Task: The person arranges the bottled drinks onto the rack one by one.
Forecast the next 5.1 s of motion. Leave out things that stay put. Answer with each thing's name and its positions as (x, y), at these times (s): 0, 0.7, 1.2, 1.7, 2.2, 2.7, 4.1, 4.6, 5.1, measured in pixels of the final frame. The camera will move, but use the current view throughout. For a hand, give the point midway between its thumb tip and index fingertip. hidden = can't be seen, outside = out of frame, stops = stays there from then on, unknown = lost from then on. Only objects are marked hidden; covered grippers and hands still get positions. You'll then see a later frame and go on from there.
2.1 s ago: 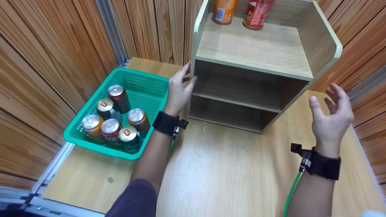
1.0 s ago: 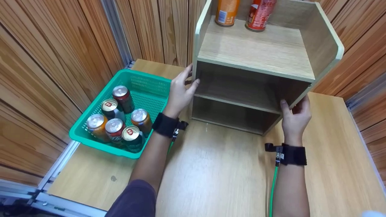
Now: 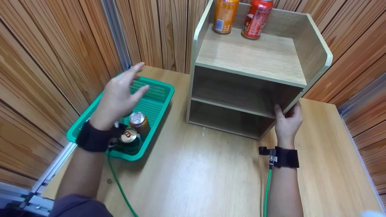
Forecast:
green and white can: (112, 114) (112, 116) (113, 115) (114, 107) (129, 94) (174, 111) (221, 152) stops
left hand: (150, 76) (121, 101) (119, 105) (119, 99) (136, 87) (182, 106) (231, 147) (231, 150) (236, 138)

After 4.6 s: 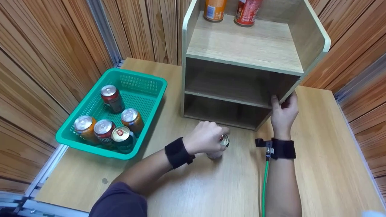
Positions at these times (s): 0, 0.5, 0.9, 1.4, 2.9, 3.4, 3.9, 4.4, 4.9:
green and white can: (218, 148) (216, 146) (216, 146) (216, 146) (216, 146) (216, 146) (214, 145) (214, 144) (234, 109)
left hand: (228, 143) (232, 131) (222, 90) (182, 58) (188, 61) stops
right hand: (282, 91) (282, 91) (282, 91) (283, 91) (288, 102) (231, 127) (213, 141) (213, 140) (236, 103)

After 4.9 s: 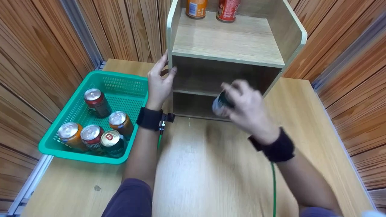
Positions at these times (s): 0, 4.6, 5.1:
green and white can: (224, 103) (259, 14) (259, 14)

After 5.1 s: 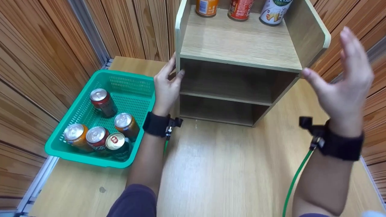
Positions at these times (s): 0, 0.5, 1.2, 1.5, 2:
right hand: (322, 53) (308, 85) (297, 89) (288, 90) (279, 91)

